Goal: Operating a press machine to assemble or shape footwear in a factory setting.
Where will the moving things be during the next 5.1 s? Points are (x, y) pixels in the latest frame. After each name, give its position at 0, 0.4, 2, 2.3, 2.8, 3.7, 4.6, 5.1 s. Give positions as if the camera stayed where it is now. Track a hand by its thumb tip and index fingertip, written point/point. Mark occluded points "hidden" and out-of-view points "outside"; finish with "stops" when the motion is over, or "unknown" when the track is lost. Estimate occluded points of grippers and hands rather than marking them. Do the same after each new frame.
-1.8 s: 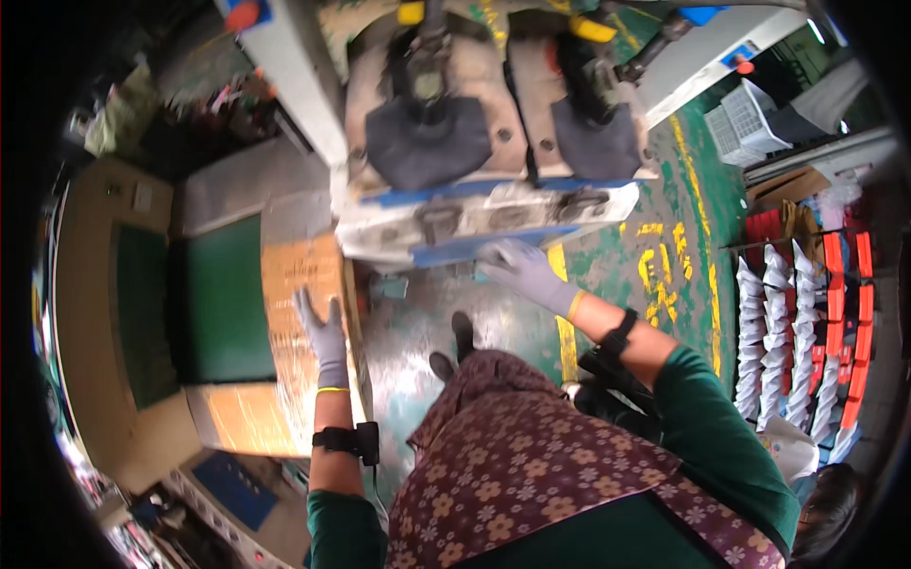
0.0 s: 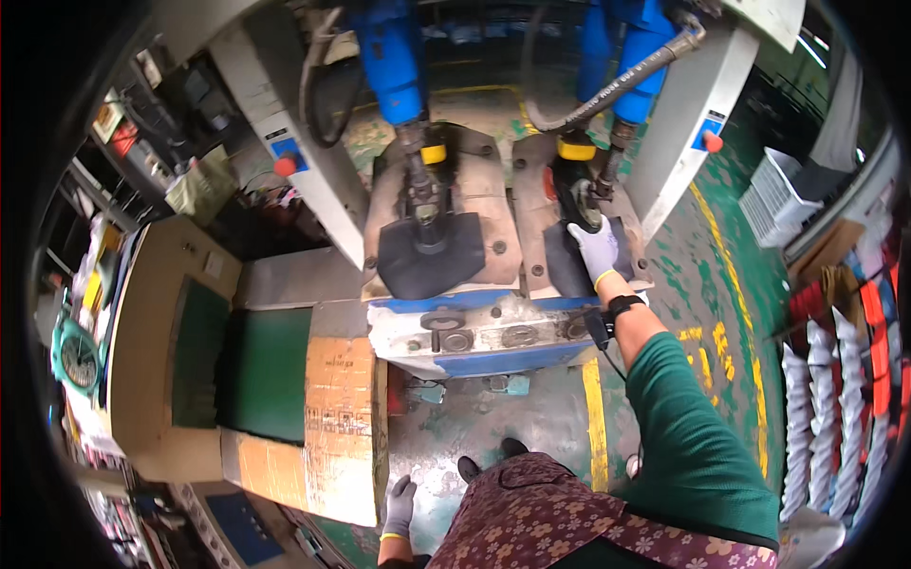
black leather shoe on last: (426, 213) (426, 213) (426, 213) (426, 213) (424, 217) outside outside outside
black leather shoe on last: (579, 199) (578, 268) outside stops
left hand: (414, 485)/(408, 477) (447, 432)/(445, 415) outside outside (324, 543)/(335, 537) outside outside outside
right hand: (570, 225)/(592, 217) (604, 310)/(595, 315) outside (442, 525)/(446, 523) (421, 234)/(454, 216) outside outside (378, 481)/(377, 476)

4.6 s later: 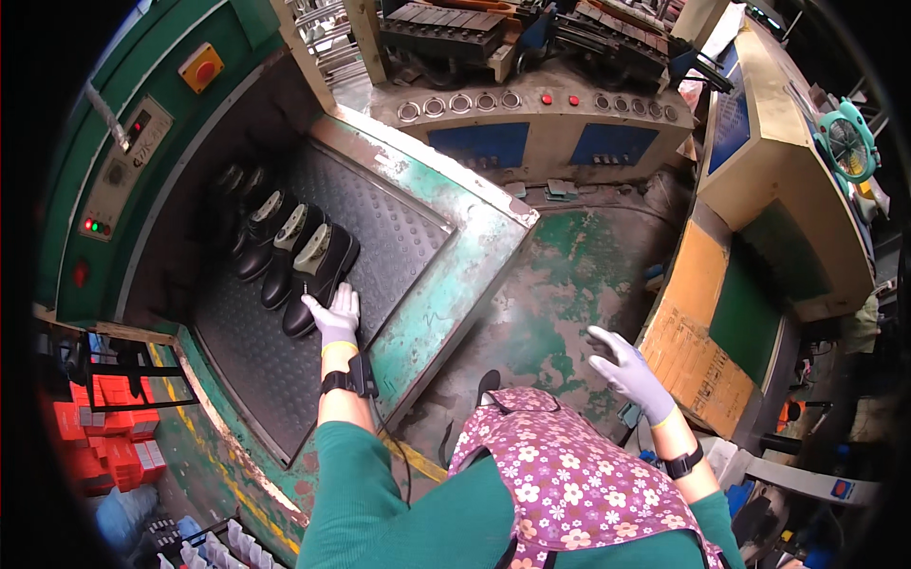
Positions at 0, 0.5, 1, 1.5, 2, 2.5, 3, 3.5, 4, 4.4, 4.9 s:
black leather shoe on last: (320, 275) (378, 272) hidden hidden hidden hidden hidden hidden hidden hidden hidden
black leather shoe on last: hidden hidden hidden hidden hidden hidden (728, 433) (713, 525) outside outside outside
left hand: (299, 297)/(332, 287) (520, 238)/(531, 250) (756, 315)/(751, 320) (772, 247)/(765, 245) (766, 240)/(759, 239) (752, 270)/(744, 268) (725, 393)/(734, 420) (714, 512)/(706, 515) outside outside outside
right hand: (594, 362)/(593, 331) (671, 407)/(669, 401) (701, 384)/(713, 394) (699, 384)/(710, 396) (702, 383)/(710, 397) (700, 378)/(710, 391) (719, 434)/(716, 415) (709, 534)/(701, 531) outside outside outside

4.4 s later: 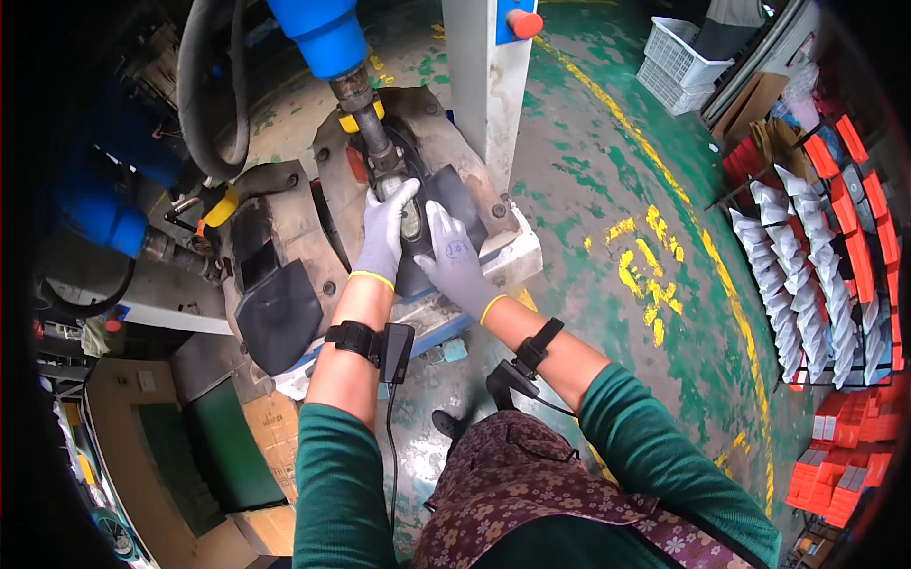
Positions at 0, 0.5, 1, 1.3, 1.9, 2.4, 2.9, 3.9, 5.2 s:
black leather shoe on last: (403, 206) (400, 188) (403, 177) (392, 172) stops
left hand: (415, 187)/(395, 179) (434, 212)/(390, 187) (430, 209)/(385, 178) (416, 278)/(389, 248) (349, 486)/(330, 480) (362, 520)/(350, 516) (373, 501)/(360, 495) (207, 462)/(205, 456) (191, 474)/(190, 470)
right hand: (418, 259)/(433, 202) (425, 229)/(428, 183) (418, 217)/(426, 168) (412, 190)/(417, 130) (444, 178)/(448, 153) (566, 437)/(583, 438) (509, 405)/(528, 409) (284, 450)/(273, 430) (285, 449)/(277, 429)

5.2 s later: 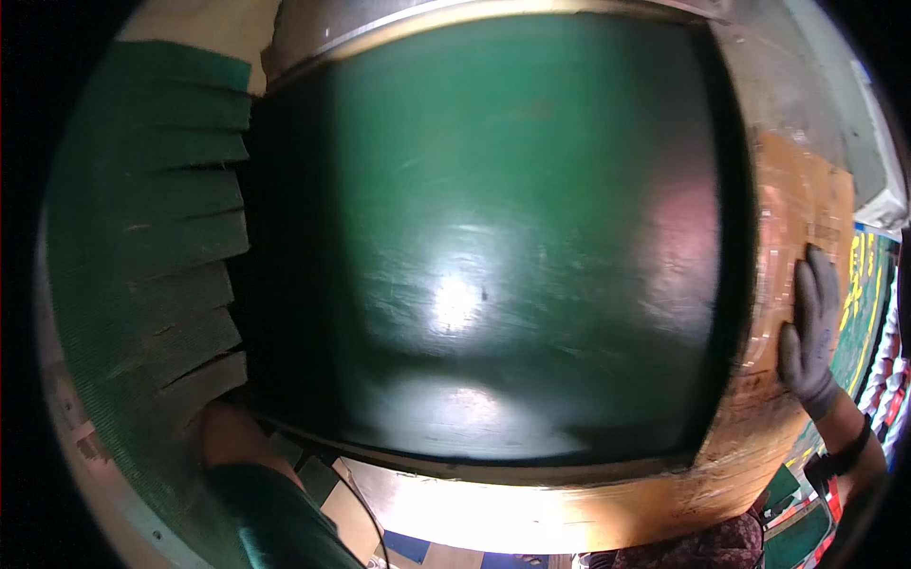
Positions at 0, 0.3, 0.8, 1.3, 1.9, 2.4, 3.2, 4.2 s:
left hand: (224, 314)/(221, 302) (291, 315)/(283, 287) (769, 433)/(822, 359) (840, 463)/(816, 426) unknown
right hand: (795, 324)/(807, 263) (780, 328)/(796, 268) (805, 423)/(818, 357) (821, 473)/(829, 411) unknown

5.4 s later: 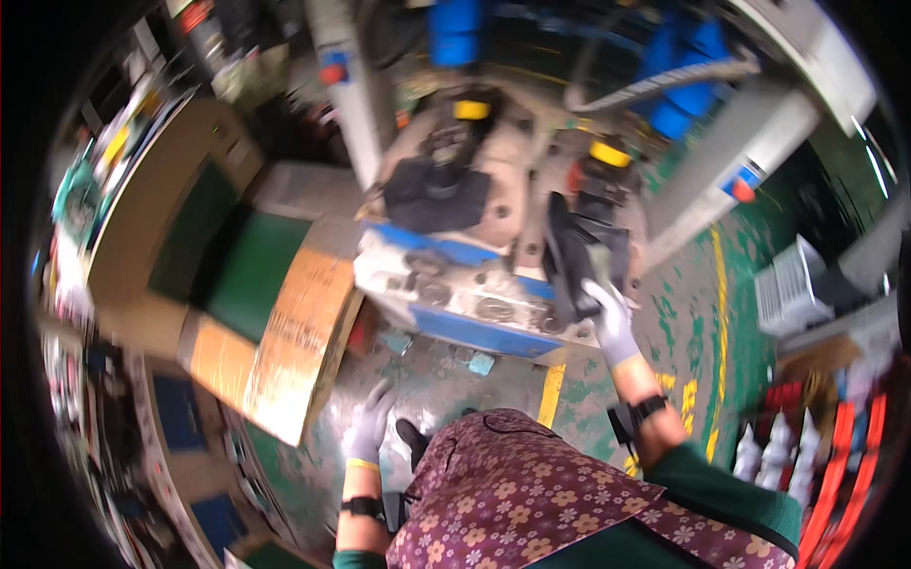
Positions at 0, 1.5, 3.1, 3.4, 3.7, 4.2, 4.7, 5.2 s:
black leather shoe on last: (575, 259) outside hidden hidden hidden hidden hidden hidden
left hand: (398, 398)/(396, 381) outside (275, 458)/(292, 449) (308, 484)/(322, 471) (294, 508)/(300, 501) outside outside (282, 559)/(256, 561)
right hand: (598, 289)/(595, 281) (315, 565)/(301, 553) (464, 169)/(499, 165) (467, 159)/(476, 159) (471, 183)/(478, 177) (544, 438)/(547, 437) (517, 453)/(518, 455) (524, 445)/(528, 448)

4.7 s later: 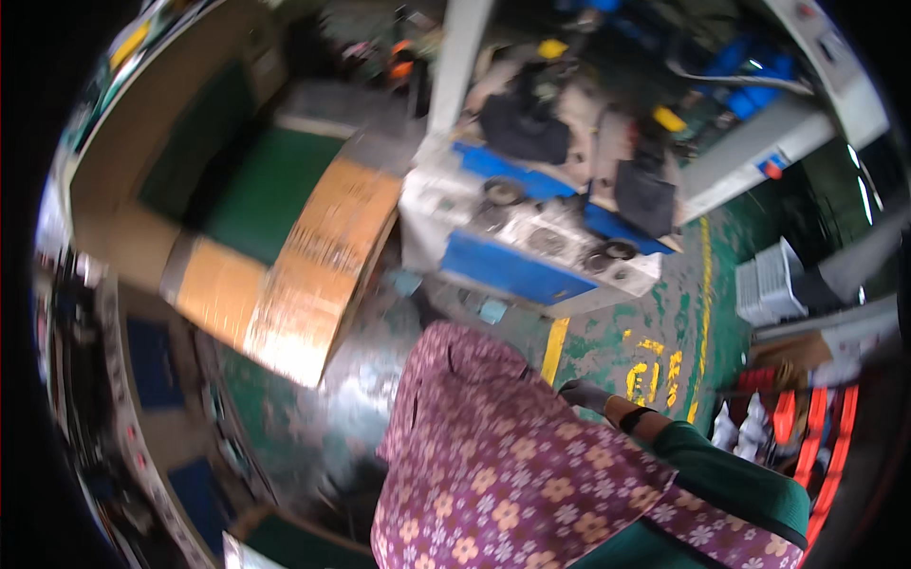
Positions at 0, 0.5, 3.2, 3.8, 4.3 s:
black leather shoe on last: (531, 97) (531, 97) (531, 97) (551, 97) (511, 175)
left hand: (315, 567)/outside (313, 545)/(278, 554) (335, 563)/outside (377, 542)/(362, 548) (395, 473)/(382, 456)
right hand: (560, 392)/(557, 395) (573, 380)/(574, 385) (540, 277)/(535, 271) (542, 91)/(548, 102) (523, 150)/(497, 167)

